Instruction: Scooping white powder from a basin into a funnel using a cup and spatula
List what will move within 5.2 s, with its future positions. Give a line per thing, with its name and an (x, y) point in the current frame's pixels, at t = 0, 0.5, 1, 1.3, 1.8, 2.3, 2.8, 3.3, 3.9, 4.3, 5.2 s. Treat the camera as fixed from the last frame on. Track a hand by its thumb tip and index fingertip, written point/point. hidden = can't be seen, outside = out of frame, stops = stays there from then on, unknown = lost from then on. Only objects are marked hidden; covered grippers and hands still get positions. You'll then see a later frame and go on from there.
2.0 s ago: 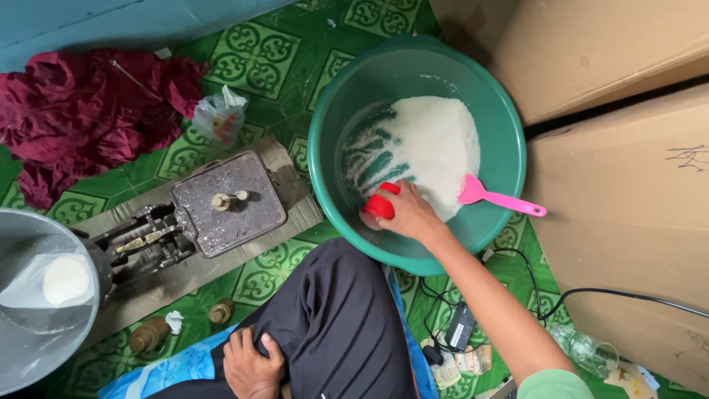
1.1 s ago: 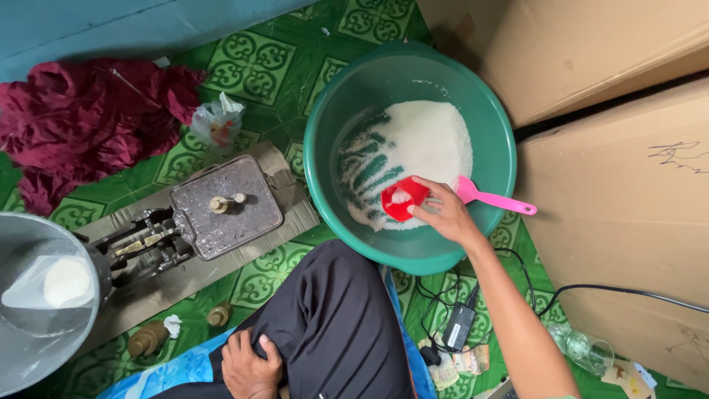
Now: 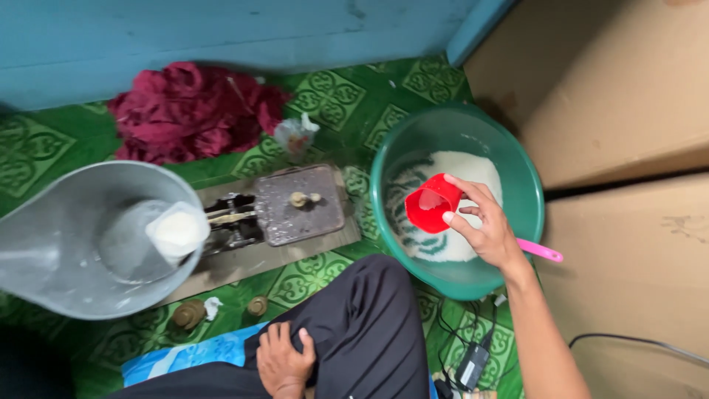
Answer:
red plastic cup: (432, 204) (297, 189) (160, 203) (128, 206) (121, 210) (126, 212) (116, 215) (119, 215) (130, 211) (206, 202) (452, 205)
right hand: (447, 216)/(447, 179) (314, 210)/(312, 153) (182, 237)/(161, 170) (159, 245)/(123, 183) (153, 246)/(111, 194) (154, 250)/(119, 191) (147, 250)/(106, 200) (150, 250)/(107, 201) (157, 248)/(124, 190) (217, 226)/(223, 165) (457, 214)/(471, 194)

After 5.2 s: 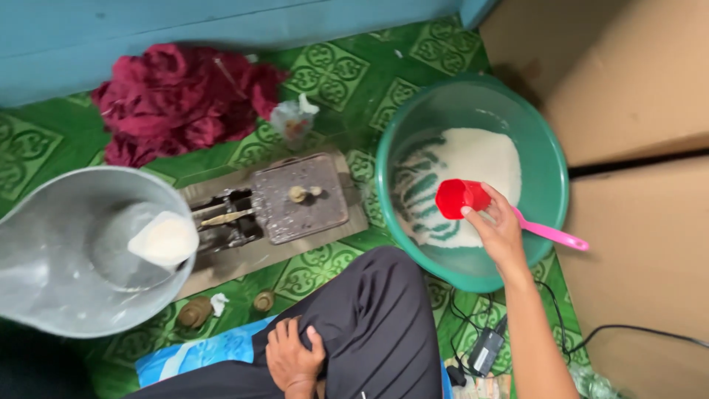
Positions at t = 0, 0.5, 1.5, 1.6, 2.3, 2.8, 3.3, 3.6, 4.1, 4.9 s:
red plastic cup: (460, 198) (492, 177) (431, 191) (427, 203) (468, 136) (437, 138) (408, 179) (421, 205) (444, 226) (484, 203)
right hand: (465, 209)/(482, 184) (476, 192)/(494, 167) (428, 212)/(425, 185) (428, 224)/(422, 199) (455, 150)/(468, 127) (429, 147)/(436, 128) (412, 198)/(408, 182) (427, 226)/(416, 200) (449, 233)/(441, 212) (495, 213)/(495, 188)

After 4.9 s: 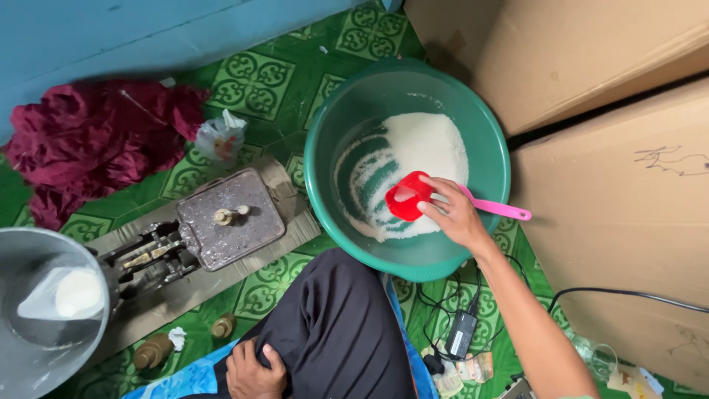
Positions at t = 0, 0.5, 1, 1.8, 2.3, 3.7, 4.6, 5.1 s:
red plastic cup: (410, 196) (404, 192) (313, 206) outside outside outside outside outside
left hand: (266, 345)/(257, 339) (266, 349)/(254, 343) (267, 350)/(253, 345) (264, 351)/(252, 351) stops
right hand: (421, 204)/(420, 178) (419, 206)/(425, 174) (332, 224)/(333, 176) (20, 324)/outside outside outside outside outside

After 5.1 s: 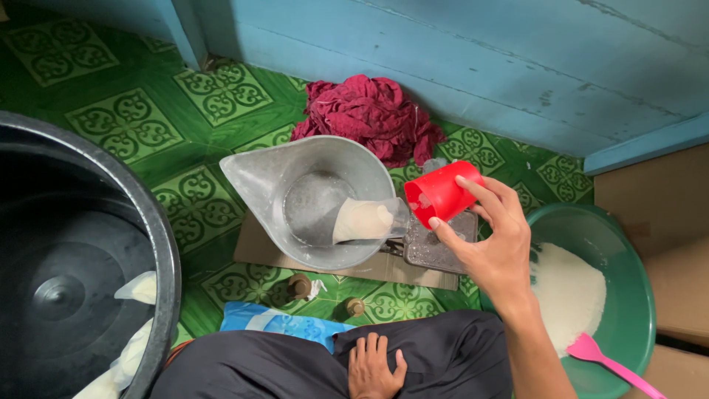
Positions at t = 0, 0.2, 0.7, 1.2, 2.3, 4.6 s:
red plastic cup: (443, 194) (439, 196) (430, 196) (433, 197) (539, 248) (552, 273)
left hand: (400, 354)/(385, 346) (401, 354)/(385, 347) (400, 354)/(385, 347) (401, 354)/(385, 347) (406, 353)/(395, 334) (389, 345)/(380, 332)
right hand: (436, 222)/(460, 180) (430, 226)/(454, 183) (415, 231)/(440, 190) (423, 227)/(448, 185) (556, 261)/(561, 238) (545, 286)/(544, 265)

